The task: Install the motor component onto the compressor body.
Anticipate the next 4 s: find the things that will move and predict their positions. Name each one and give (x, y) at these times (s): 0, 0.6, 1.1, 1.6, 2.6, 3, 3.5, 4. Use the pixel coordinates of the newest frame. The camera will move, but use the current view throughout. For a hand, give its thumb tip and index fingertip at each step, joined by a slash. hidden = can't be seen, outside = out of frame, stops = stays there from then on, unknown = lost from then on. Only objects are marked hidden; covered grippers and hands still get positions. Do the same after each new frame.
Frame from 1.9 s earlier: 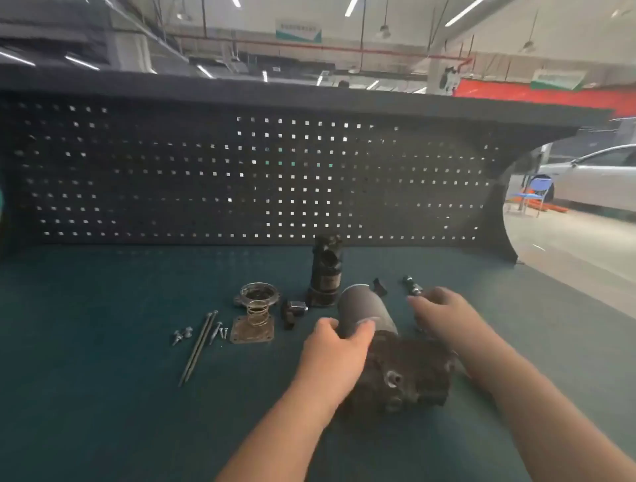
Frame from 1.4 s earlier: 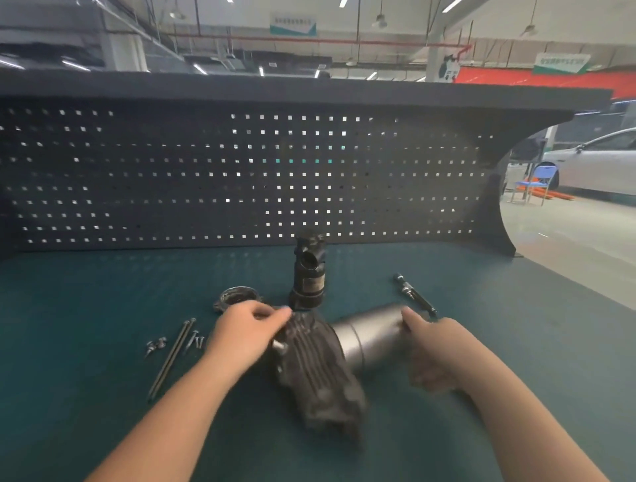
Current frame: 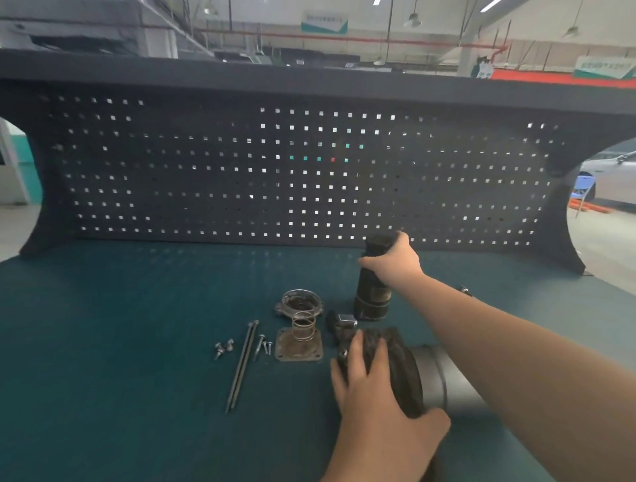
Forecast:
compressor body with silver cylinder: (421, 380) (421, 389) (421, 389) (421, 389) (388, 357) stops
black cylindrical motor component: (376, 278) (440, 258) (483, 292) (544, 367) (514, 441) (506, 439) (504, 447) (492, 453)
metal coil spring: (302, 320) (305, 314) (390, 314) (509, 354) hidden hidden hidden hidden
left hand: (423, 401)/(381, 323) (323, 329)/(296, 310) (397, 329)/(403, 304) (498, 376)/(533, 338) (510, 461)/(454, 373) outside/(422, 447) outside/(422, 366) outside/(420, 379)
right hand: (358, 257)/(392, 236) (477, 241)/(465, 245) (555, 271)/(533, 275) outside (585, 416)/(559, 415) (565, 407)/(539, 417) (563, 436)/(569, 441) outside/(555, 444)

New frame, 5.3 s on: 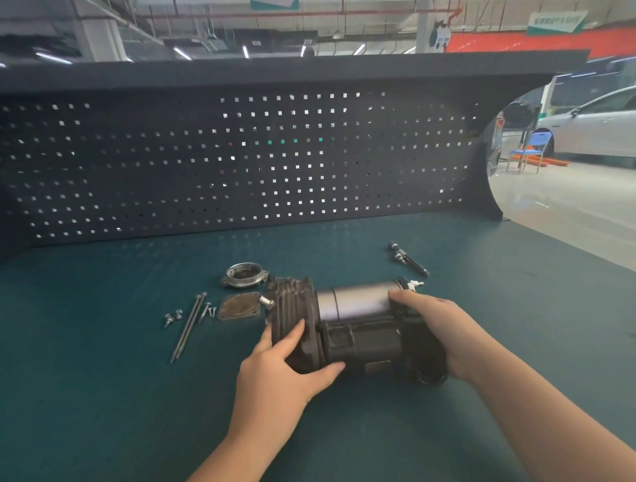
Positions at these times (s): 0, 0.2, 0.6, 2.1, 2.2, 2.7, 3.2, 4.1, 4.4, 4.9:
compressor body with silver cylinder: (328, 308) (325, 305) (329, 293) (265, 291) (263, 290) (264, 288) (262, 287) (259, 289) (259, 286) (263, 286)
black cylindrical motor component: (383, 348) (381, 346) (393, 311) (307, 269) (314, 272) (334, 271) (317, 272) (312, 278) stops
left hand: (345, 372)/(306, 313) (347, 373)/(304, 314) (362, 355)/(281, 294) (274, 296)/(267, 273) (270, 296)/(267, 273) (272, 295)/(265, 271) (275, 293)/(265, 274) (265, 292)/(263, 277) stops
right hand: (385, 297)/(386, 307) (384, 302)/(383, 306) (378, 264)/(384, 270) (272, 220)/(276, 202) (271, 219)/(283, 204) (304, 195)/(315, 198) (290, 190)/(299, 193) (310, 209)/(303, 211) (313, 214)/(305, 216) (309, 218)/(305, 218)

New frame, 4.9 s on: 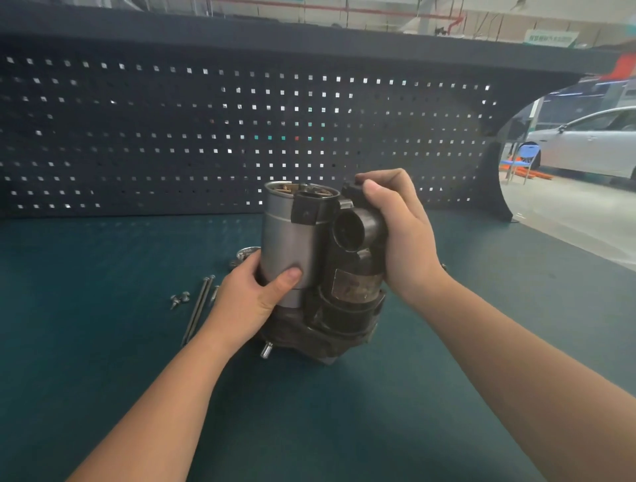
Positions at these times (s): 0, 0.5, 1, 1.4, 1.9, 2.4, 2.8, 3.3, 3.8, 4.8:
compressor body with silver cylinder: (296, 265) (294, 263) (298, 255) (296, 254) (304, 266) (288, 269) (303, 339) (322, 293) (309, 286) (324, 294)
black cylindrical motor component: (356, 260) (354, 260) (348, 270) (340, 267) (354, 271) (324, 276) (281, 270) (281, 247) (278, 243) (286, 246)
short silver bolt: (214, 294) (214, 294) (214, 294) (214, 294) (214, 294) (214, 294) (214, 294) (214, 294) (214, 294) (273, 283)
left hand: (300, 272)/(292, 259) (298, 271)/(291, 263) (291, 252)/(301, 243) (286, 254)/(294, 241) (313, 272)/(307, 250) (304, 275)/(313, 248) (342, 360)/(300, 265) (318, 305)/(280, 258) (208, 278)/(214, 275) (257, 273)/(254, 269)
right hand: (363, 189)/(356, 189) (361, 191)/(358, 191) (375, 208)/(364, 196) (352, 204)/(355, 183) (376, 206)/(375, 192) (334, 209)/(348, 196) (276, 206)/(297, 201) (272, 211)/(288, 180) stops

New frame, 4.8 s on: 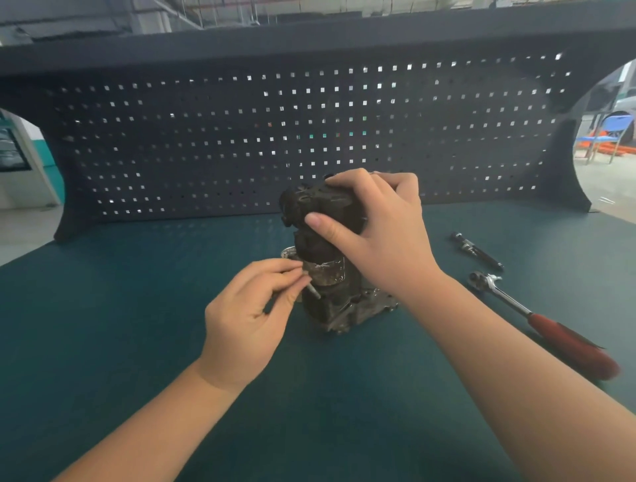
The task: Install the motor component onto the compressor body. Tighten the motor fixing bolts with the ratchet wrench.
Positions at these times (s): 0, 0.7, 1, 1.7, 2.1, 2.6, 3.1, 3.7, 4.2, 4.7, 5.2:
compressor body with silver cylinder: (363, 298) (365, 300) (365, 299) (365, 295) (366, 293) (387, 262) (391, 257) (391, 251) (385, 254) stops
black cylindrical motor component: (324, 250) (327, 252) (326, 252) (324, 251) (324, 251) (345, 247) (356, 248) stops
short silver bolt: (311, 288) (326, 287) (325, 288) hidden hidden hidden hidden hidden hidden hidden hidden
red-handled ratchet wrench: (541, 323) (541, 323) (541, 323) (541, 323) (541, 323) (541, 323) (541, 323) (487, 280) (513, 302) (420, 240) (411, 237)
left hand: (297, 276)/(295, 273) (315, 275)/(320, 266) (315, 276)/(320, 266) (338, 315)/(314, 340) (342, 313)/(316, 317) (364, 249)/(317, 177) (426, 135)/(430, 134) (423, 172)/(403, 197) (395, 148)/(399, 186) (402, 137)/(410, 179) (409, 125)/(409, 200)
right hand: (308, 213)/(328, 186) (308, 213)/(328, 185) (306, 213)/(328, 186) (304, 217)/(330, 186) (301, 215)/(310, 181) (360, 192)/(341, 183) (356, 197)/(398, 136) (476, 286)/(492, 295) (412, 263)/(430, 278) (397, 245)/(413, 257) (399, 244)/(386, 245)

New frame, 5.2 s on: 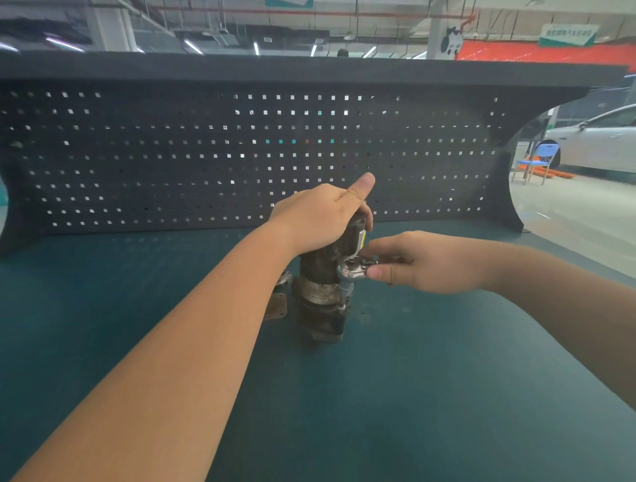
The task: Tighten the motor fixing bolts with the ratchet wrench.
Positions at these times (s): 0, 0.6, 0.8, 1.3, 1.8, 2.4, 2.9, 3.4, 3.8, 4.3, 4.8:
compressor body with silver cylinder: (350, 278) (325, 322) (326, 323) (307, 299) (325, 326) (350, 279) (348, 272) (347, 267) (348, 270) (350, 267) (347, 272)
red-handled ratchet wrench: (373, 266) (372, 260) (457, 307) (326, 361) (482, 340) (453, 313) (395, 258) (382, 255) (387, 258) (418, 288) (464, 318)
small socket bit: (346, 290) (354, 287) (356, 287) (365, 289) (377, 290) (410, 244) hidden hidden hidden hidden hidden
left hand: (371, 167)/(371, 229) (378, 218)/(356, 227) (380, 217)/(364, 221) (382, 212)/(363, 225) (378, 212)/(369, 225) (375, 212)/(382, 196) (367, 230)/(329, 206) (360, 227)/(333, 204) (361, 235)/(344, 210) (367, 235)/(360, 208) (375, 230)/(358, 204)
right hand: (363, 269)/(352, 268) (351, 266)/(365, 274) (346, 268)/(378, 286) (315, 280)/(310, 291) (370, 280)/(397, 291) (414, 235)/(414, 246) (347, 190)/(363, 203) (343, 208)/(350, 208) (353, 195)/(359, 210) (421, 303)/(419, 297) (327, 265)/(316, 291)

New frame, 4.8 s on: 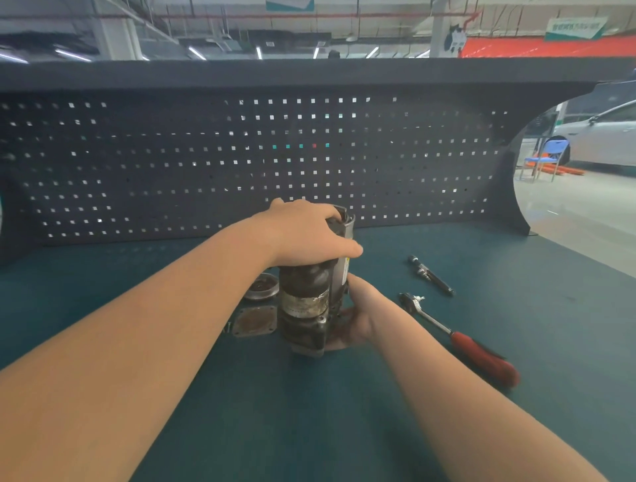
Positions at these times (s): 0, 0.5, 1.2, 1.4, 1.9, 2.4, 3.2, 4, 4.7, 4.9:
compressor body with silver cylinder: (336, 286) (352, 284) (320, 323) (317, 334) (302, 314) stops
black cylindrical motor component: (305, 286) (321, 302) (348, 380) (355, 387) (333, 352) (331, 349) (322, 359) stops
red-handled ratchet wrench: (459, 340) hidden hidden hidden hidden (421, 304) (517, 351) (523, 348) (513, 348) (515, 346)
small socket bit: hidden hidden hidden hidden hidden hidden (460, 272) (438, 269) hidden hidden
left hand: (361, 243)/(346, 214) (364, 254)/(352, 219) (322, 370)/(266, 328) (337, 410)/(265, 354) (291, 346)/(257, 346) (301, 339)/(252, 336) (446, 265)/(474, 272) (432, 265)/(445, 273) (412, 287)/(398, 281) (449, 266)/(435, 269)
right hand: (315, 279)/(303, 308) (329, 273)/(327, 309) (322, 283)/(347, 306) (316, 288)/(348, 301) (300, 281)/(332, 284) (409, 307)/(430, 309) (489, 272)/(479, 306) (517, 274)/(531, 306) (511, 285)/(518, 311) (517, 284)/(523, 310)

